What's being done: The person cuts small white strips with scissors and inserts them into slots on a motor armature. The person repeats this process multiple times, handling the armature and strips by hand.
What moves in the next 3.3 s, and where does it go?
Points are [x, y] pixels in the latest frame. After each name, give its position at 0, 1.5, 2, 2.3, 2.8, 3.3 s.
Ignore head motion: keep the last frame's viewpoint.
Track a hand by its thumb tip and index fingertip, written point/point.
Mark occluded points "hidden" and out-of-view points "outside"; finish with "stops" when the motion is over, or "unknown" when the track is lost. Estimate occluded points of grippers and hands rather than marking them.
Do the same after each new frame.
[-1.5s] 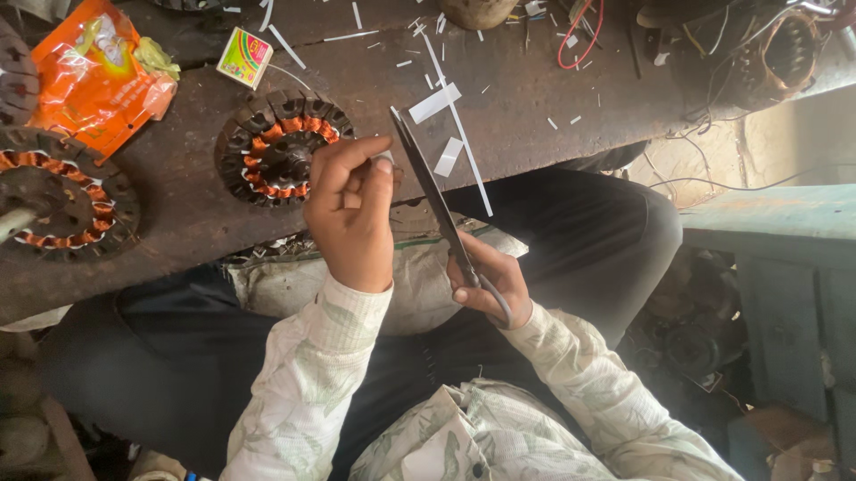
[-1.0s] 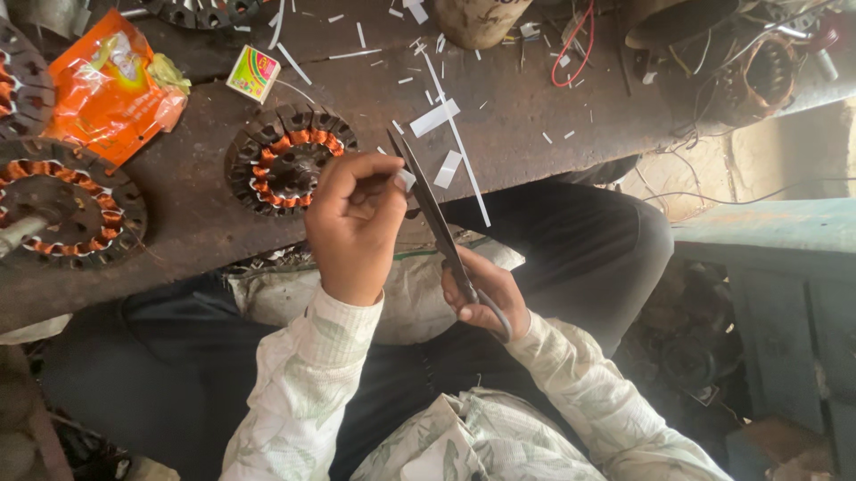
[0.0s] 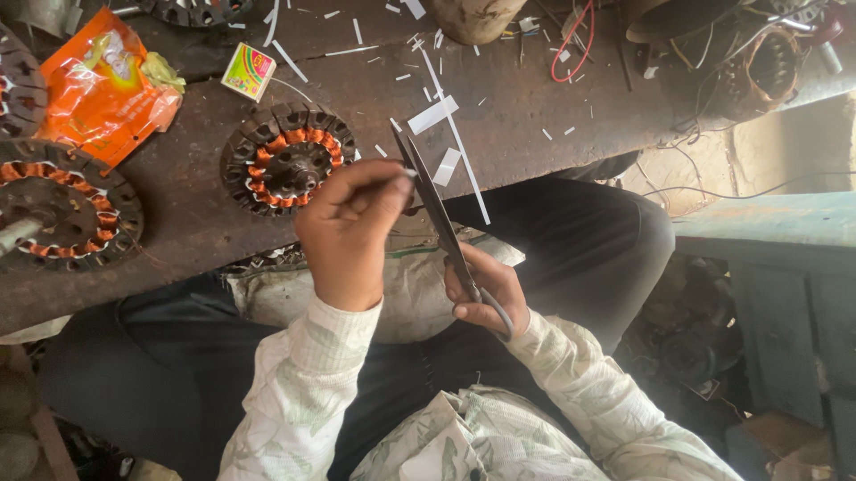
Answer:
large metal scissors: [451, 244] [445, 246] [470, 169] [430, 91] [408, 127] [408, 127]
small white paper piece: [408, 174] [395, 173] [390, 174] [392, 188] [374, 220] [363, 237]
left hand: [402, 185]/[395, 167] [388, 185]/[382, 166] [388, 185]/[371, 151] [394, 194]/[398, 173] [366, 228]/[360, 212] [358, 247]/[355, 227]
right hand: [457, 316]/[447, 240] [457, 307]/[441, 245] [469, 235]/[490, 177] [452, 140]/[461, 97] [395, 218]/[383, 187] [373, 234]/[368, 231]

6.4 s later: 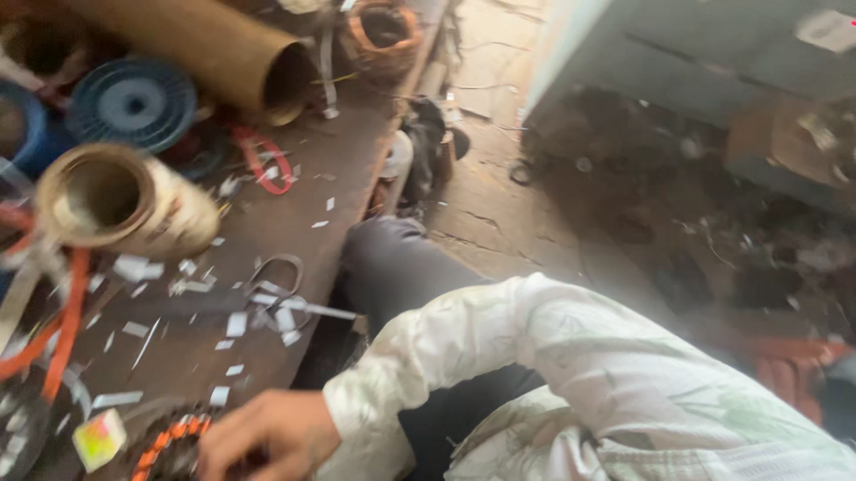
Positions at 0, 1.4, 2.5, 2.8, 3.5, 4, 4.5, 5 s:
small copper-wound motor armature: [174, 452] [172, 428] [181, 412] [190, 404] [211, 405] stops
left hand: [247, 451]/[239, 460] [183, 453]/[118, 455] [190, 440]/[165, 441] [204, 432]/[186, 434] [235, 409]/[218, 423] [241, 413]/[222, 416] [232, 417]/[221, 419] [236, 407]/[220, 417]
right hand: outside [204, 403]/[168, 421] [220, 409]/[174, 427] [224, 398]/[186, 414] [222, 402]/[195, 425] [225, 404]/[207, 421] [228, 415]/[204, 428] [225, 414]/[196, 429]

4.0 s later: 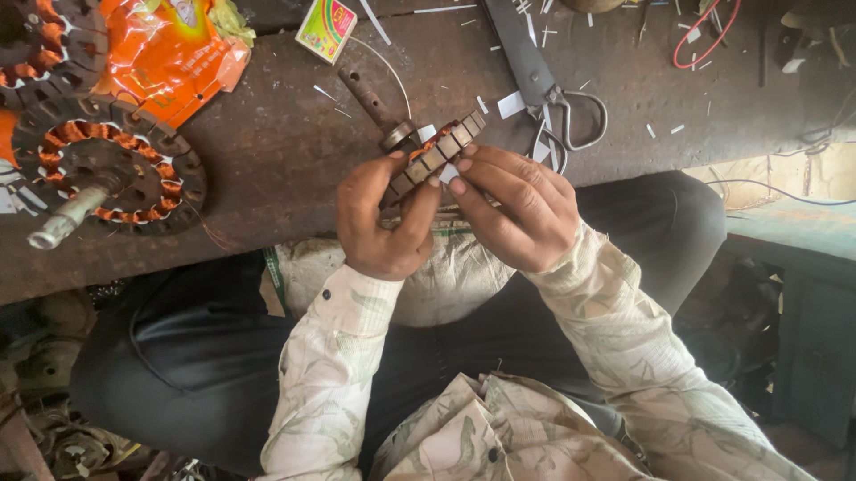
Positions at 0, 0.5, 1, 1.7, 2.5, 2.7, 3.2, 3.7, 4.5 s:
small copper-wound motor armature: [432, 158] [433, 161] [439, 160] [449, 152] [448, 144] [440, 157] [446, 163] [438, 158] [437, 165]
left hand: [417, 189]/[436, 182] [411, 185]/[438, 185] [425, 183]/[446, 185] [441, 178]/[458, 175] [435, 179]/[412, 170] [453, 190]/[405, 141] [443, 181]/[424, 152] [441, 175]/[414, 143] [436, 188]/[437, 145]
right hand: [461, 180]/[460, 181] [460, 192]/[455, 183] [464, 190]/[459, 179] [473, 171]/[470, 164] [469, 168]/[475, 157] [480, 159]/[503, 131] [461, 187]/[467, 138] [457, 175]/[462, 135] [450, 176]/[462, 133]

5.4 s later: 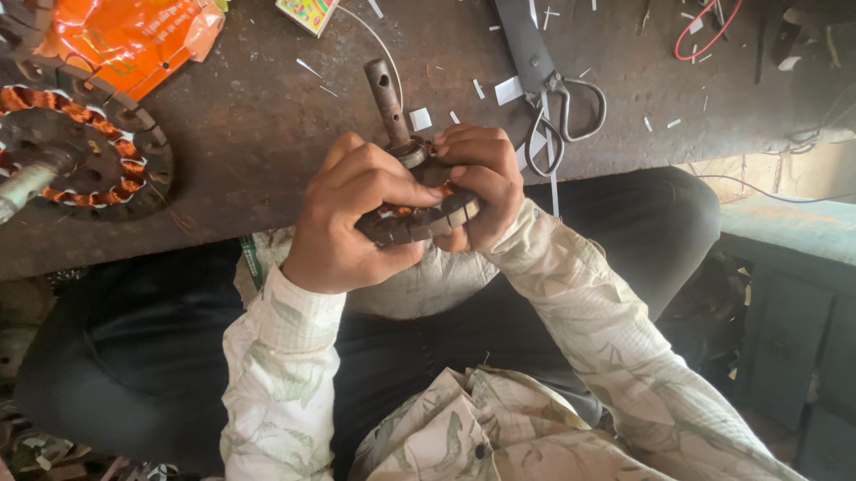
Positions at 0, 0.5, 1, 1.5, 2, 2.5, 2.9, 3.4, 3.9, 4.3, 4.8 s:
large metal scissors: [536, 69] [536, 69] [536, 69] [536, 69] [536, 69] [536, 69] [536, 57] [535, 63] [626, 98] [573, 130] [572, 186]
small copper-wound motor armature: [420, 207] [429, 178] [418, 146] [413, 156] [404, 163] [355, 108] [356, 107] [364, 109] stops
wide white paper strip: [508, 91] [508, 91] [508, 91] [508, 91] [508, 91] [508, 91] [508, 91] [508, 91] [500, 86] [485, 143] [486, 69]
left hand: [421, 228]/[428, 201] [427, 194]/[431, 156] [424, 168]/[396, 133] [425, 189]/[407, 138] [413, 179]/[397, 143] [355, 110]/[329, 70] [349, 114]/[320, 62] [432, 153]/[419, 131] [474, 163]/[483, 115] [468, 187]/[469, 181] [464, 108]/[456, 88]
right hand: [431, 219]/[461, 171] [452, 185]/[469, 130] [456, 158]/[447, 106] [442, 175]/[429, 125] [424, 181]/[421, 138] [434, 132]/[470, 30] [548, 111]/[557, 55] [555, 114]/[589, 32] [632, 148]/[679, 45] [574, 202]/[616, 53] [603, 260]/[538, 177]

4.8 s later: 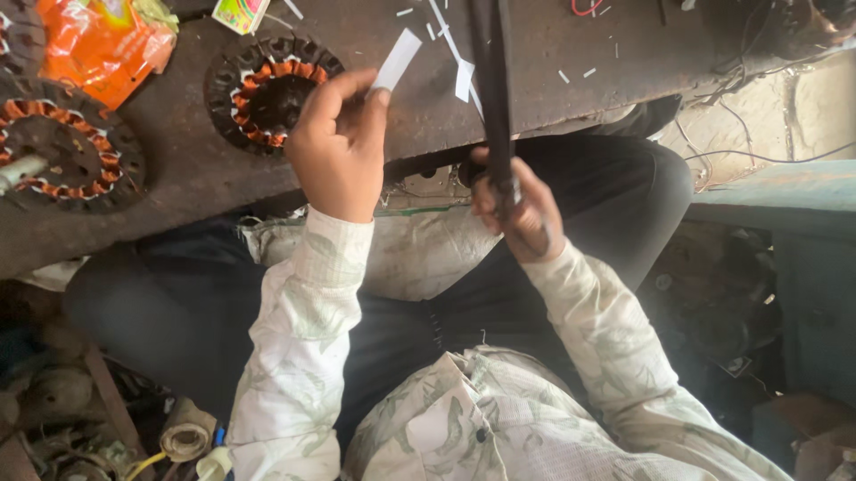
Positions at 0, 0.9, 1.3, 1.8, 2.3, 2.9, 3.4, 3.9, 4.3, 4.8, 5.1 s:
large metal scissors: [500, 154] [452, 170] [451, 173] [478, 122] [436, 41] [439, 50] stops
wide white paper strip: [396, 61] [434, 74] [434, 77] [425, 71] stops
small white paper piece: hidden hidden hidden [404, 92] [424, 122] [364, 166] [404, 168] [414, 166] [410, 160] [415, 160] [418, 160]
left hand: [381, 96]/[368, 79] [405, 99]/[396, 77] [405, 103]/[400, 87] [405, 102]/[402, 76] [417, 134]/[415, 117] [361, 176]/[358, 159] [400, 179]/[401, 161] [408, 170]/[403, 163] [400, 163]/[406, 156] [410, 161]/[403, 140] [408, 168]/[409, 157]
right hand: [531, 213]/[480, 155] [450, 238]/[444, 176] [449, 238]/[443, 184] [464, 192]/[485, 132] [473, 81]/[459, 34] [379, 165]/[365, 146] [409, 170]/[412, 163] [422, 172]/[424, 162] [416, 169]/[422, 154] [423, 157]/[417, 140] [426, 164]/[419, 158]

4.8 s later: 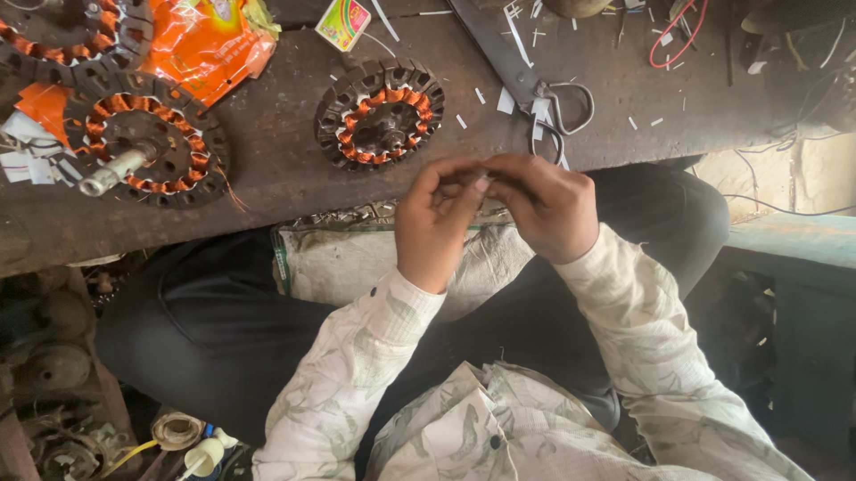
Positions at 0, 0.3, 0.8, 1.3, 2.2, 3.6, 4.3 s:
small copper-wound motor armature: [380, 116] [380, 116] [380, 116] [380, 116] [434, 174] [383, 156] [381, 152]
small white paper piece: [487, 185] [489, 185] [476, 194] [468, 186] [462, 100] hidden hidden
left hand: [481, 185]/[474, 164] [475, 191]/[475, 180] [468, 195]/[465, 186] [458, 185]/[457, 175] [440, 197]/[422, 164] [365, 176]/[370, 129] [378, 167]/[364, 138]
right hand: [496, 183]/[495, 167] [499, 190]/[499, 185] [489, 198]/[491, 187] [473, 197]/[481, 180] [470, 104]/[471, 96] [416, 181]/[403, 162] [419, 174]/[399, 162]

